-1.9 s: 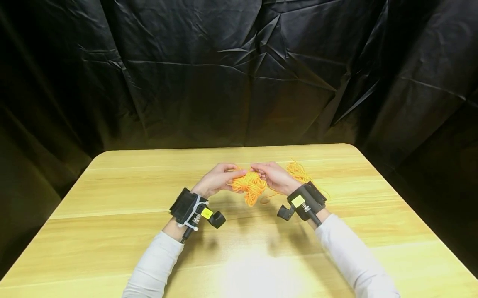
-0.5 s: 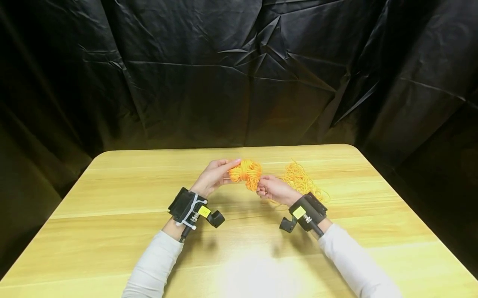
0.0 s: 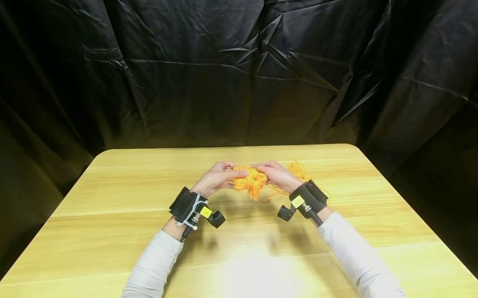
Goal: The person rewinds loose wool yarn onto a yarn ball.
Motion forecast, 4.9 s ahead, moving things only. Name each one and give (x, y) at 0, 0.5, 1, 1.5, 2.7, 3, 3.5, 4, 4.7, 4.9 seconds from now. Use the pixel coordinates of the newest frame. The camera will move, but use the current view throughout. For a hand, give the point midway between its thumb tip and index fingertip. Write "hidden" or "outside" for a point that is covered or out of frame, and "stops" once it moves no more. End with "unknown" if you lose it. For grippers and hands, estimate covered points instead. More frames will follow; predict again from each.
orange yarn ball: (250, 180) (247, 181) (240, 169) (241, 169) (246, 167) (245, 167) (241, 165) (239, 166) (250, 169) (246, 166)
loose orange yarn: (300, 174) (301, 176) (301, 182) (302, 182) (303, 180) (301, 184) (301, 183) (300, 178) (286, 183) (297, 173)
left hand: (238, 173) (240, 174) (233, 167) (236, 166) (237, 165) (238, 163) (235, 161) (234, 165) (240, 165) (236, 161)
right hand: (246, 171) (241, 168) (237, 172) (240, 175) (249, 171) (246, 178) (236, 188) (234, 178) (250, 147) (251, 156)

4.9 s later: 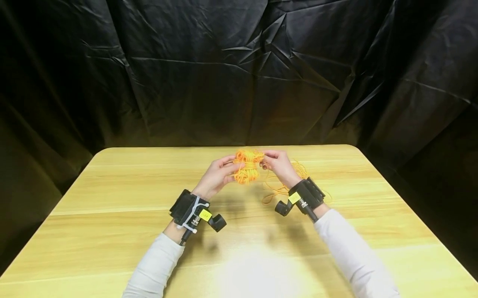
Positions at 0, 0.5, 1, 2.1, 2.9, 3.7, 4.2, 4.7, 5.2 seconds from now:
orange yarn ball: (248, 166) (240, 158) (239, 162) (251, 167) (243, 162) (254, 175) (248, 160) (244, 159) (247, 166)
loose orange yarn: (300, 173) (302, 184) (303, 177) (301, 176) (302, 180) (285, 185) (301, 180) (302, 183) (290, 186)
left hand: (238, 161) (230, 157) (231, 161) (241, 165) (233, 160) (244, 171) (238, 160) (234, 158) (237, 164)
right hand: (253, 156) (241, 178) (239, 174) (249, 168) (239, 184) (252, 147) (248, 173) (239, 184) (245, 159)

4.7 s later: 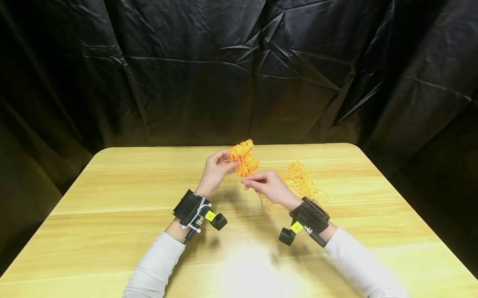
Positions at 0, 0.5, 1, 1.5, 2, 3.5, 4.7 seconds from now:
orange yarn ball: (243, 158) (246, 165) (253, 169) (247, 160) (248, 162) (248, 159) (254, 172)
loose orange yarn: (301, 182) (288, 185) (287, 183) (300, 181) (301, 181) (302, 181) (289, 182)
left hand: (233, 157) (236, 164) (242, 167) (238, 159) (237, 161) (236, 160) (244, 169)
right hand: (238, 184) (243, 158) (253, 144) (244, 178) (239, 184) (244, 183) (254, 144)

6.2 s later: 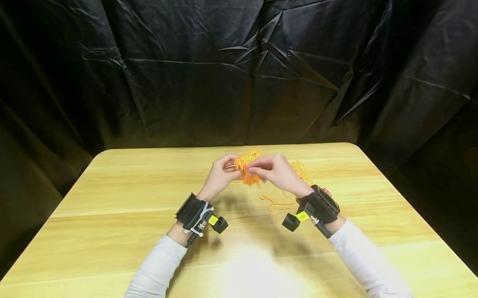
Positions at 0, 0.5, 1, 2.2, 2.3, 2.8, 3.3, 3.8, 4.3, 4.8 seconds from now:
orange yarn ball: (249, 167) (255, 177) (252, 166) (250, 172) (252, 172) (248, 164) (245, 160) (249, 172) (254, 171) (246, 159)
loose orange yarn: (300, 173) (288, 183) (300, 176) (288, 181) (288, 182) (299, 177) (300, 180) (290, 184) (300, 172) (300, 181)
right hand: (242, 171) (252, 149) (251, 172) (248, 152) (250, 149) (251, 173) (241, 183) (246, 158) (253, 159) (241, 181)

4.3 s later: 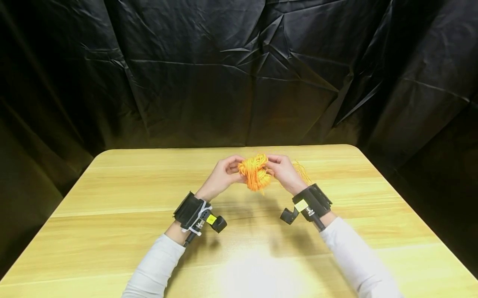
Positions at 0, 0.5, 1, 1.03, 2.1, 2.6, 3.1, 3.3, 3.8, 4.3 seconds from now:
orange yarn ball: (255, 172) (246, 160) (244, 163) (244, 164) (253, 178) (252, 173) (250, 170) (249, 170) (248, 168) (243, 160)
loose orange yarn: (301, 173) (301, 182) (300, 177) (300, 177) (288, 183) (300, 174) (299, 173) (298, 172) (301, 173) (300, 181)
left hand: (243, 170) (235, 162) (235, 160) (236, 161) (248, 175) (243, 167) (242, 166) (241, 166) (240, 163) (236, 154)
right hand: (254, 160) (242, 182) (245, 181) (245, 180) (247, 155) (251, 163) (255, 173) (252, 166) (246, 161) (240, 166)

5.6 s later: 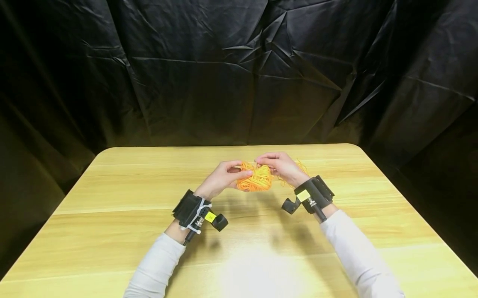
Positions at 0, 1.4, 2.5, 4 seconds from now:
orange yarn ball: (253, 177) (251, 171) (244, 164) (243, 169)
loose orange yarn: (300, 169) (300, 176) (297, 180) (296, 184)
left hand: (247, 172) (241, 163) (232, 157) (236, 161)
right hand: (252, 161) (253, 176) (244, 177) (243, 171)

